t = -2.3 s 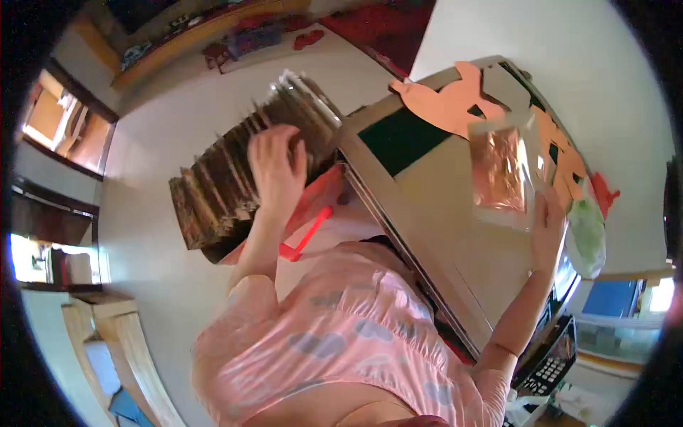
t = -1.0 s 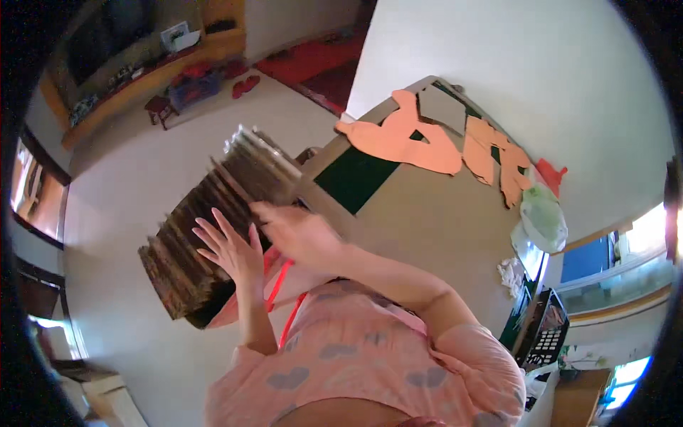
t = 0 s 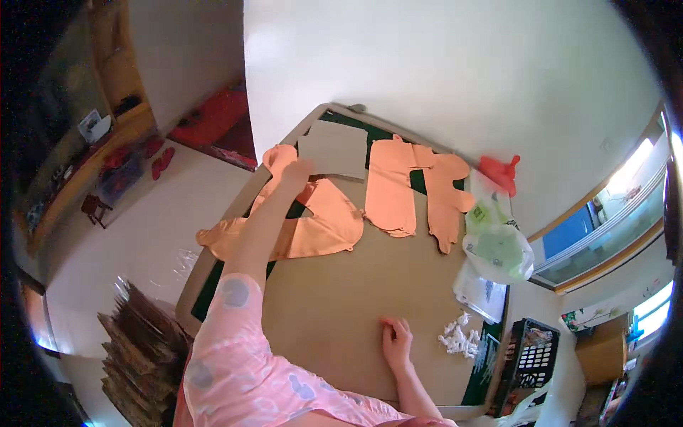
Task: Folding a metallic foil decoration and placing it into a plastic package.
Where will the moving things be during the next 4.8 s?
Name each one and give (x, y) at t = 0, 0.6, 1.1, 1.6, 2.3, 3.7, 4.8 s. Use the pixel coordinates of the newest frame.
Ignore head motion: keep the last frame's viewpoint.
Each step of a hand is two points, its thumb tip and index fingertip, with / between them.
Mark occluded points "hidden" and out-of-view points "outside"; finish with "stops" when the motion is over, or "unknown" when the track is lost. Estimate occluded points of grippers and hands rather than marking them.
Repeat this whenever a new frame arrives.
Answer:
large A-shaped copper foil balloon: (312, 224) (302, 226) (290, 222) (301, 203) (237, 167) (350, 307) (377, 323)
left hand: (306, 171)/(307, 165) (340, 253)/(342, 244) (336, 235)/(333, 233) (238, 180)/(238, 176) (265, 150)/(256, 139) (351, 378)/(361, 364) (356, 315)/(366, 291)
right hand: (389, 325)/(385, 321) (391, 328)/(388, 321) (365, 264)/(364, 253) (336, 240)/(336, 229) (350, 244)/(350, 234) (389, 317)/(389, 300) (424, 300)/(437, 287)

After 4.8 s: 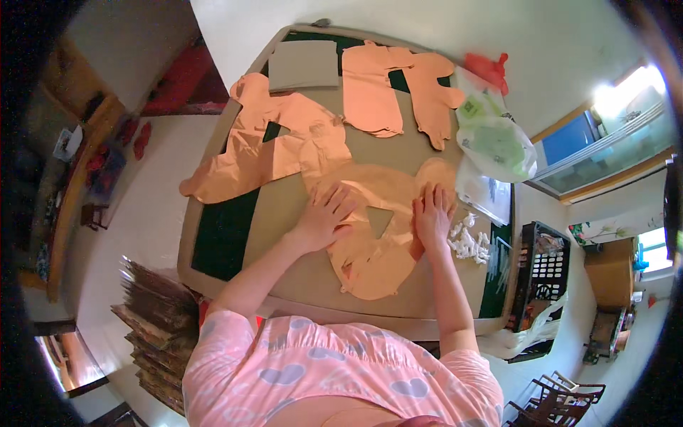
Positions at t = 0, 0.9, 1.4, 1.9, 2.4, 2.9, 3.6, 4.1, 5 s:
large A-shaped copper foil balloon: (374, 235) (386, 232) (386, 232) (345, 224) (339, 225) (336, 229) (332, 228) (327, 241) (323, 225)
lobed copper foil balloon: (432, 94) (423, 90) (442, 68) (390, 184) (393, 207) (384, 215) stops
left hand: (348, 230)/(353, 202) (420, 160)/(419, 132) (422, 164)/(422, 141) (331, 232)/(329, 211) (333, 230)/(330, 206) (328, 228)/(326, 203) (327, 231)/(326, 206) (356, 230)/(360, 208) (347, 147)/(350, 137)
right hand: (418, 202)/(430, 186) (430, 105)/(432, 110) (467, 87)/(469, 88) (388, 248)/(393, 248) (378, 235)/(386, 213) (371, 240)/(378, 218) (402, 220)/(411, 201) (420, 214)/(424, 196) (395, 156)/(394, 138)

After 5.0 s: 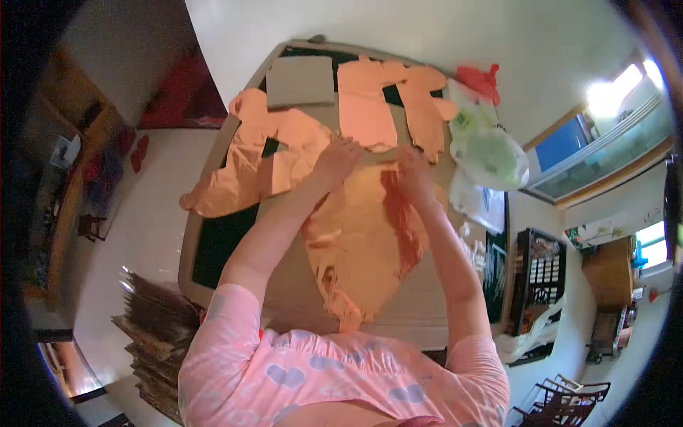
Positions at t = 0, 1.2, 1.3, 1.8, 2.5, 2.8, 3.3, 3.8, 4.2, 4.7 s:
broad oblong copper foil balloon: (365, 105) (363, 102) (366, 101) (364, 101) (372, 96) (388, 66) (428, 53) (429, 73) (431, 115) (413, 164)
left hand: (346, 161)/(349, 150) (361, 148)/(367, 138) (364, 143)/(369, 132) (364, 132)/(362, 131) (359, 122)/(364, 106) (362, 120)/(367, 104) (362, 119)/(366, 99) (408, 73)/(402, 54) (427, 96)/(424, 85) (401, 155)/(425, 148)
right hand: (393, 169)/(392, 151) (381, 119)/(381, 121) (381, 118)/(382, 122) (379, 122)/(381, 125) (402, 107)/(403, 107) (425, 78)/(423, 74) (475, 50)/(472, 39) (511, 54)/(505, 40) (532, 74)/(522, 69) (408, 192)/(411, 180)

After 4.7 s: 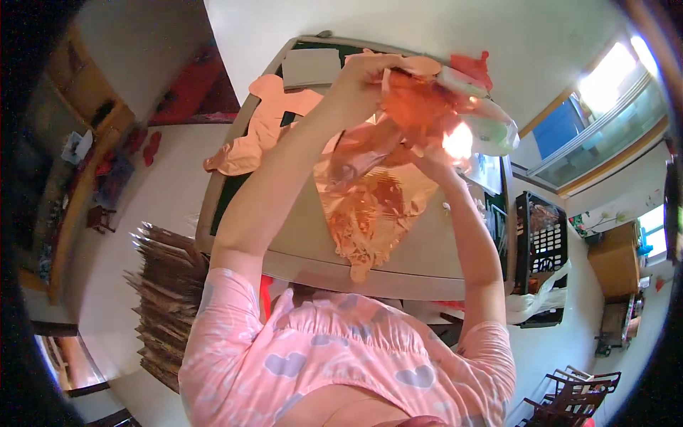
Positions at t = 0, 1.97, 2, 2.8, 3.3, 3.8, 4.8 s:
large A-shaped copper foil balloon: (341, 213) (336, 193) (336, 193) (333, 194) (336, 187) stops
lobed copper foil balloon: (386, 208) (379, 239) (379, 239) (378, 239) (382, 235) (373, 238) (379, 237)
broad oblong copper foil balloon: (406, 117) (387, 159) (387, 159) (389, 160) (391, 160) (386, 159) (391, 154)
left hand: (390, 87)/(405, 78) (367, 214)/(368, 199) (366, 214)/(368, 198) (377, 208)/(378, 191) (376, 210)/(379, 192) (376, 208)/(378, 190) (384, 187)/(386, 167)
right hand: (405, 150)/(407, 139) (408, 206)/(409, 194) (408, 206)/(409, 195) (408, 208)/(409, 196) (418, 198)/(422, 197) (393, 213)/(394, 194) (408, 184)/(414, 174)

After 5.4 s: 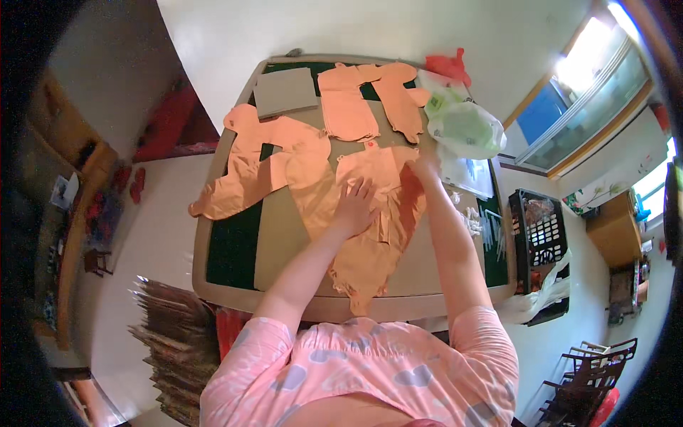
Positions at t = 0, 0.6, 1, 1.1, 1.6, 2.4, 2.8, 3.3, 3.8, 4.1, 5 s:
large A-shaped copper foil balloon: (326, 208) (330, 211) (331, 211) (331, 211) (331, 212) (326, 199) (329, 204) (336, 211) (351, 219) (347, 219) (336, 221)
lobed copper foil balloon: (376, 254) (379, 258) (373, 257) (372, 258) (372, 259) (370, 260) (371, 261) (376, 259) (376, 258) (370, 261) (366, 265)
broad oblong copper foil balloon: (376, 174) (370, 172) (367, 169) (367, 168) (367, 168) (365, 163) (366, 163) (365, 167) (370, 153) stops
right hand: (413, 153)/(422, 150) (404, 160)/(403, 160) (389, 203)/(385, 187) (388, 204)/(385, 187) (388, 204)/(386, 188) (383, 206)/(383, 190) (382, 206)/(382, 190) (423, 191)/(439, 184) (409, 192)/(409, 183) (386, 207)/(387, 187) (386, 208)/(384, 192)

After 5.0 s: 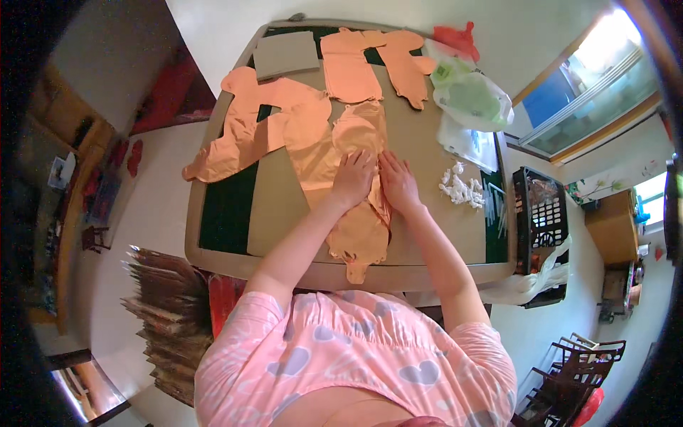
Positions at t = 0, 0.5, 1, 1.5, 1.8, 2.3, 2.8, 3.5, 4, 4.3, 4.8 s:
large A-shaped copper foil balloon: (333, 184) (333, 183) (330, 179) (343, 195) (346, 194) (353, 192) (353, 192) stops
left hand: (373, 172)/(374, 157) (371, 172)/(372, 156) (371, 174)/(373, 156) (331, 151)/(324, 137) (334, 132)/(323, 127) (360, 120)/(350, 118) (357, 120)/(351, 119) (352, 137)/(344, 134) (360, 163)/(358, 144) (365, 168)/(362, 147) (347, 156)/(344, 139)
right hand: (384, 172)/(384, 156) (406, 234)/(390, 217) (392, 189)/(385, 169) (383, 169)/(379, 155) (382, 170)/(378, 155) (376, 174)/(375, 155) (375, 175)/(367, 156) (376, 175)/(372, 157) (376, 176)/(371, 159) (380, 169)/(375, 156) (370, 162)/(370, 147)

